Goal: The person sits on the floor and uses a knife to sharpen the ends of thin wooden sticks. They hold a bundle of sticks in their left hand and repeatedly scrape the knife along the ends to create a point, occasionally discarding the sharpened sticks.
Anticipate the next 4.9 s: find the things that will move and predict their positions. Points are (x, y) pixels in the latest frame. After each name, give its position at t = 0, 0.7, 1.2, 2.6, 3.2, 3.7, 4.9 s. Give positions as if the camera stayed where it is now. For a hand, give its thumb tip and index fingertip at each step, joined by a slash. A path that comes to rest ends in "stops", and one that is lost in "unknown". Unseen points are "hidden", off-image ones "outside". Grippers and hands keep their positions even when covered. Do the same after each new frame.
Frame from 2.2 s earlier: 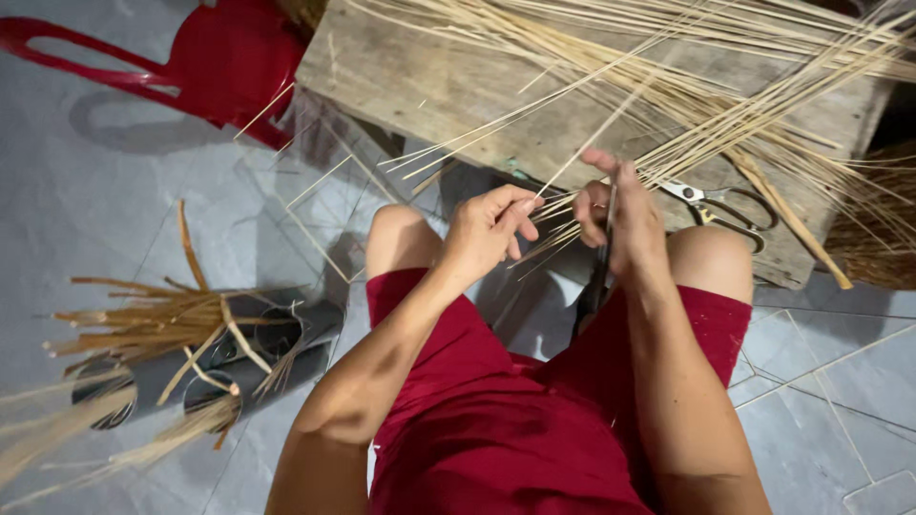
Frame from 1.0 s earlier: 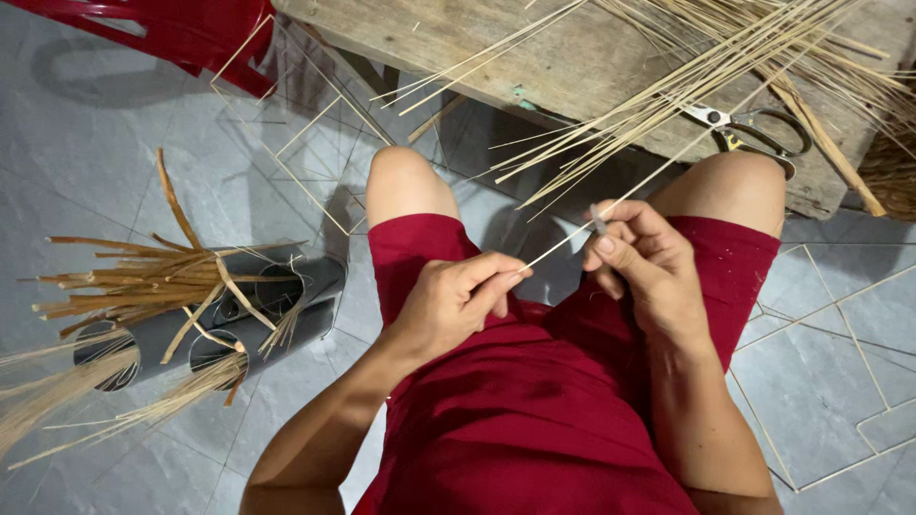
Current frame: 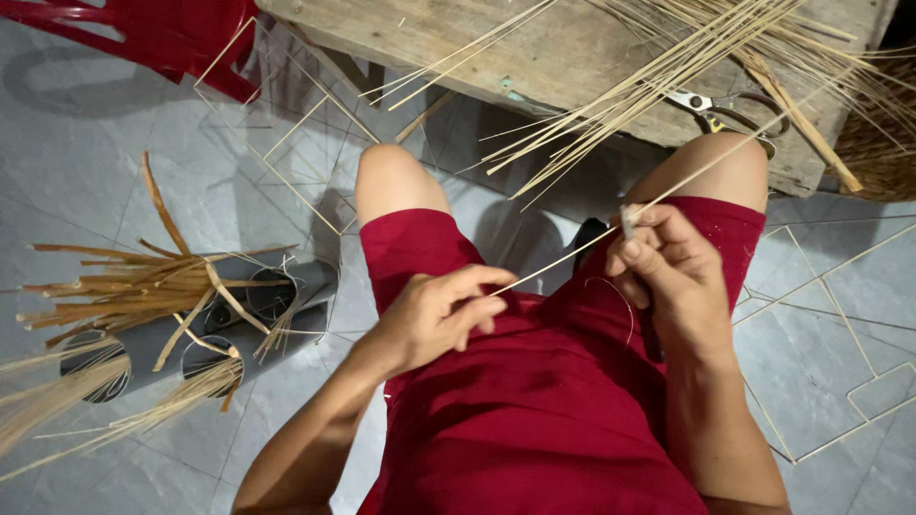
thin wooden stick: (527, 278) (487, 301) (478, 302) (532, 255) (476, 292) (475, 250) (524, 251)
knife with dark handle: (640, 275) (665, 274) (659, 269) (597, 270) (654, 261) (628, 269) (591, 269)
left hand: (499, 299)/(514, 284) (462, 317)/(478, 308) (478, 306)/(498, 299) (526, 263)/(537, 255) (474, 296)/(485, 290) (466, 266)/(479, 258) (498, 269)/(498, 271)
right hand: (628, 244)/(626, 224) (659, 232)/(657, 214) (654, 224)/(651, 206) (582, 246)/(566, 224) (647, 213)/(632, 198) (613, 233)/(607, 183) (575, 245)/(562, 222)

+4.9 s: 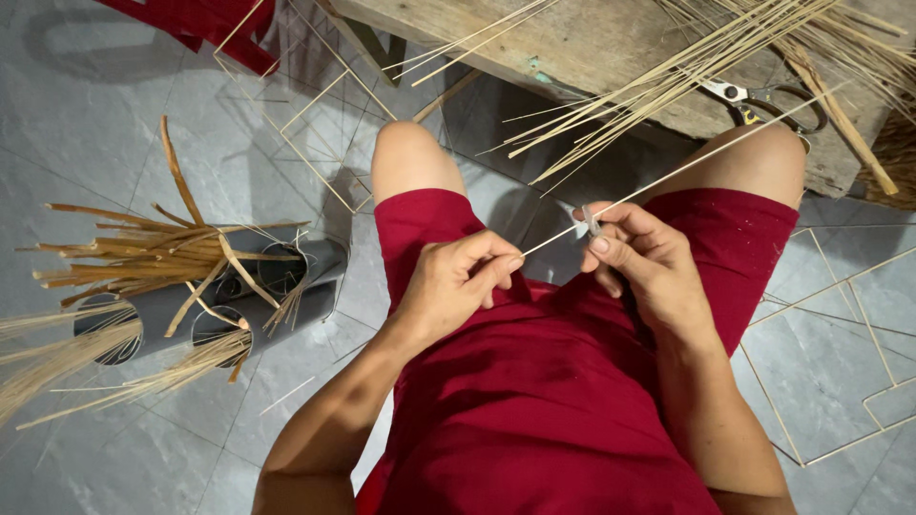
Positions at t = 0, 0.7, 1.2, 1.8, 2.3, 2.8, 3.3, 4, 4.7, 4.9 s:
thin wooden stick: (544, 243) (485, 274) (445, 285) (407, 259) (513, 247) (522, 249) (454, 273) (542, 223) (565, 226) (567, 224)
knife with dark handle: (613, 265) (677, 256) (694, 251) (731, 246) (571, 278) (622, 258) (728, 237) (624, 254) (633, 251) (623, 257)
left hand: (516, 260)/(516, 262) (458, 288)/(457, 291) (427, 294)/(428, 299) (397, 273)/(404, 271) (504, 254)/(506, 257) (492, 267)/(495, 271) (429, 283)/(431, 286) (507, 246)/(512, 245) (503, 261)/(504, 263) (502, 262)/(503, 264)
right hand: (598, 239)/(584, 215) (672, 210)/(664, 189) (693, 205)/(694, 188) (730, 192)/(724, 173) (549, 263)/(535, 222) (607, 227)/(596, 206) (738, 180)/(727, 164) (600, 224)/(587, 192) (626, 214)/(618, 193) (608, 223)/(597, 198)

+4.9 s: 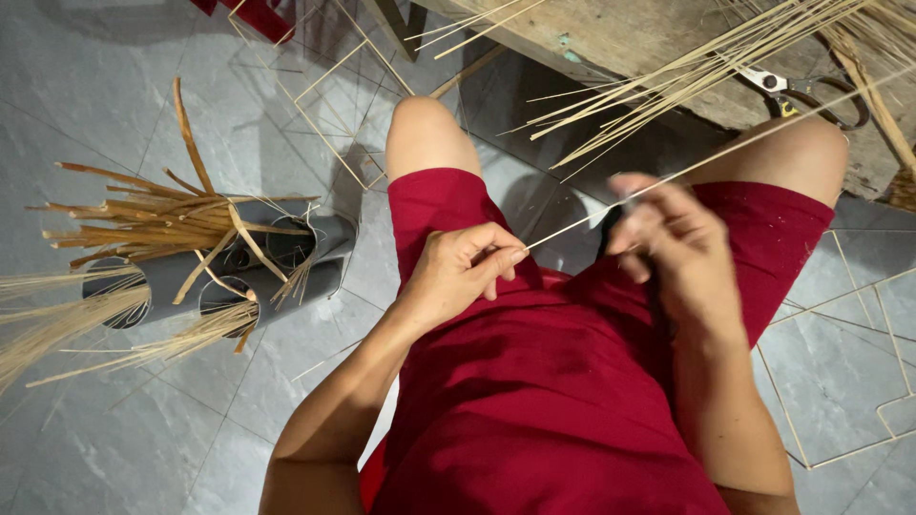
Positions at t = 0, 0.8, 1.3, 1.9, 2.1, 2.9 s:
thin wooden stick: (590, 217) (580, 216) (577, 216) (595, 209) (598, 203) (569, 227)
knife with dark handle: (644, 255) (654, 251) (622, 265) (613, 266) (591, 264) (616, 266)
left hand: (521, 253)/(521, 255) (501, 254)/(502, 258) (495, 257)/(499, 258) (525, 242)/(526, 243) (535, 238)/(535, 241) (523, 254)/(528, 256)
right hand: (631, 219)/(621, 193) (651, 207)/(645, 183) (607, 238)/(597, 197) (597, 232)/(583, 204) (572, 240)/(560, 215) (601, 241)/(588, 206)

